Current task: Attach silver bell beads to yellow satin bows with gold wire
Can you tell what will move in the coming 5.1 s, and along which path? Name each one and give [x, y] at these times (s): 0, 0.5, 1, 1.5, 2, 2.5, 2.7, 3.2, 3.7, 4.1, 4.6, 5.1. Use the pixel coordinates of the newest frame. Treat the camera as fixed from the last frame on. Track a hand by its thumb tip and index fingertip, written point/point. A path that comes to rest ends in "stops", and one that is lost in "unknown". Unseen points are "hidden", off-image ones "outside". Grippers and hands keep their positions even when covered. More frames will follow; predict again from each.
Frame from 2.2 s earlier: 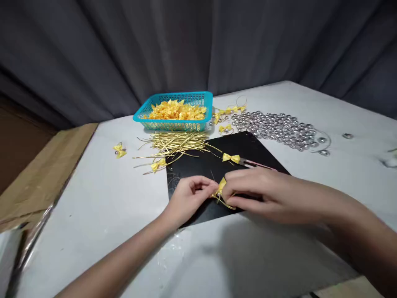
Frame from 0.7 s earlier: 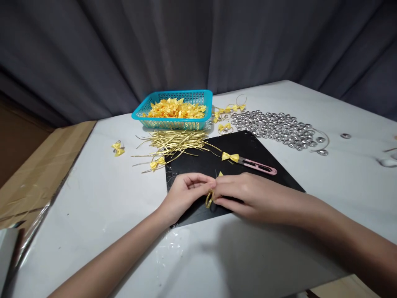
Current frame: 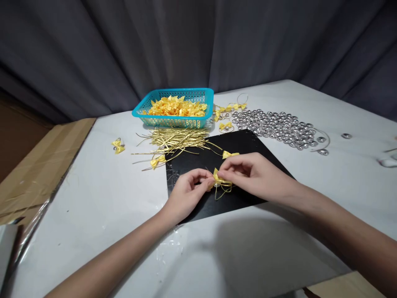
yellow satin bow with silver bell and gold loop: [218, 178] [216, 184] [218, 182] [213, 181] [206, 178] [209, 183] [212, 184] [213, 178] [216, 178] [215, 174] [218, 173] [219, 174]
pink thread snips: [258, 165] [258, 165] [258, 165] [258, 165] [258, 165] [258, 165] [258, 165] [262, 155] [264, 179] [285, 177] [279, 167] [290, 142]
sewing needle with yellow thread: [213, 170] [210, 169] [209, 170] [208, 149] [375, 44] [302, 166] hidden hidden hidden hidden hidden hidden
left hand: [217, 178]/[215, 182] [217, 179]/[216, 179] [215, 178]/[216, 179] [213, 182]/[216, 186] [209, 179]/[207, 175] [215, 186]/[220, 182] [219, 194]/[222, 180] [217, 191]/[221, 172] [216, 194]/[221, 168] [213, 173]/[219, 168] [215, 185]/[218, 189] [215, 184]/[216, 190]
right hand: [218, 172]/[221, 180] [214, 175]/[217, 180] [208, 175]/[210, 177] [208, 154]/[212, 156] [349, 66]/[376, 77] [305, 167]/[310, 172] [276, 160]/[275, 156] [261, 157]/[261, 157] [235, 189]/[237, 177] [257, 176]/[262, 185] [256, 170]/[259, 178] [258, 151]/[258, 156]

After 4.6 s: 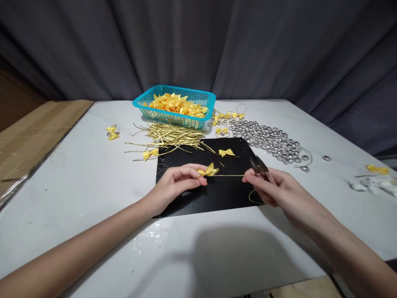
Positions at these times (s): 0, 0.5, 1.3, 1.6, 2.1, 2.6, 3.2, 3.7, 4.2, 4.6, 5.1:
yellow satin bow with silver bell and gold loop: [208, 171] [208, 172] [211, 193] [215, 203] [218, 207] [217, 211] [216, 210] [214, 206] [215, 209] [216, 208] [212, 198]
pink thread snips: [263, 171] [275, 149] [278, 162] [270, 154] [249, 150] [236, 181] [239, 158] [242, 163] stops
left hand: [203, 182]/[205, 186] [203, 181]/[203, 186] [208, 189]/[194, 179] [215, 202]/[204, 188] [219, 201]/[208, 195] [219, 199]/[210, 193] [216, 196]/[212, 189] [214, 192]/[204, 187] [215, 197]/[205, 189] [216, 199]/[208, 193] [210, 190]/[209, 181]
right hand: [242, 174]/[245, 182] [247, 155]/[247, 161] [250, 169]/[253, 176] [241, 160]/[243, 165] [227, 158]/[227, 164] [214, 193]/[218, 199] [232, 160]/[232, 157] [228, 187]/[239, 197] [211, 191]/[209, 197] [207, 185]/[209, 175] [214, 190]/[218, 189]

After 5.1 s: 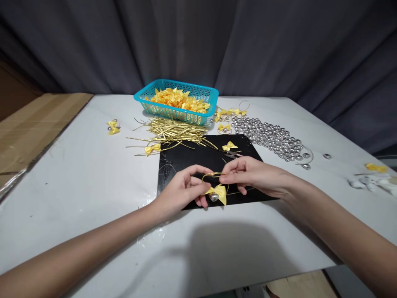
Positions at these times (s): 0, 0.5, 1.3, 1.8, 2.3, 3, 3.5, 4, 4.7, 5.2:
yellow satin bow with silver bell and gold loop: [216, 193] [215, 191] [219, 198] [216, 191] [209, 188] [209, 192] [215, 197] [205, 186] [207, 194] [208, 193]
sewing needle with yellow thread: hidden hidden hidden [294, 131] [261, 152] [218, 180] hidden hidden hidden hidden
left hand: [214, 185]/[213, 177] [214, 183]/[212, 168] [218, 190]/[216, 188] [213, 185]/[212, 192] [196, 201]/[205, 206] [205, 209]/[206, 208] [206, 209]/[204, 208] [197, 195]/[191, 196] [204, 200]/[196, 198] [206, 207]/[204, 197]
right hand: [219, 185]/[222, 185] [246, 152]/[259, 163] [222, 185]/[219, 187] [297, 128]/[311, 140] [302, 137]/[319, 160] [218, 194]/[219, 200] [226, 198]/[232, 204] [264, 161]/[267, 164] [216, 199]/[214, 196] [219, 198]/[217, 202]

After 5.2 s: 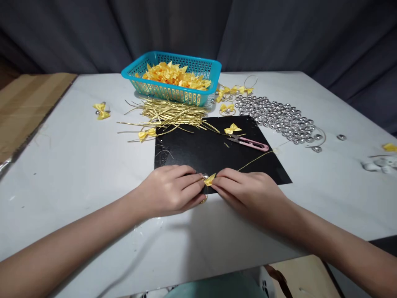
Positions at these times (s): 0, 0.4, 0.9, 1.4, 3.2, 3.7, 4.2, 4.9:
yellow satin bow with silver bell and gold loop: [208, 180] [210, 185] [210, 185] [212, 185] [198, 166] [196, 165] [200, 167] [196, 172]
left hand: [206, 194]/[204, 184] [207, 198]/[203, 187] [207, 197]/[203, 188] [204, 195]/[206, 187] [201, 174]/[201, 161] [198, 173]/[198, 171] [204, 185]/[207, 171] [199, 180]/[198, 171]
right hand: [221, 184]/[219, 188] [222, 180]/[222, 185] [223, 175]/[223, 179] [221, 164]/[222, 168] unknown

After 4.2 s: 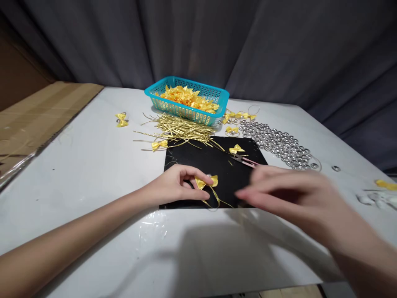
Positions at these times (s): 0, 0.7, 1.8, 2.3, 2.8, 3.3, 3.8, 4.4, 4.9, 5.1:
yellow satin bow with silver bell and gold loop: [207, 181] [204, 185] [206, 186] [206, 183] [211, 176] [209, 181] [199, 193] [199, 197] [208, 186] [211, 189]
left hand: [210, 198]/[213, 186] [207, 194]/[206, 184] [206, 191]/[210, 177] [205, 193]/[210, 183] [208, 185]/[215, 175] [213, 180]/[212, 186] [202, 188]/[217, 191] [200, 191]/[217, 189] [216, 192]/[220, 178] [218, 193]/[219, 192]

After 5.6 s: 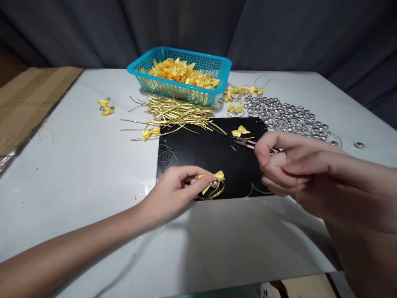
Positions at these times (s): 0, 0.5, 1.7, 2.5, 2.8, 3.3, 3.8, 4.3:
yellow satin bow with silver bell and gold loop: [213, 179] [211, 183] [216, 188] [214, 171] [215, 175] [210, 170] [208, 172] [206, 174]
sewing needle with yellow thread: hidden hidden outside [204, 164] [202, 164] [200, 163] [198, 163] [201, 162]
left hand: [217, 178]/[216, 188] [216, 179]/[211, 184] [217, 184]/[215, 191] [209, 173]/[214, 174] [211, 175]/[211, 177] [208, 172]/[206, 177] [205, 172]/[203, 178] [206, 172]/[204, 180]
right hand: [272, 162]/[265, 162] [220, 171]/[219, 173] [347, 66]/[299, 89] [215, 177]/[221, 176] [208, 178]/[222, 189] [210, 180]/[206, 186] [209, 184]/[201, 188] [205, 184]/[198, 189]

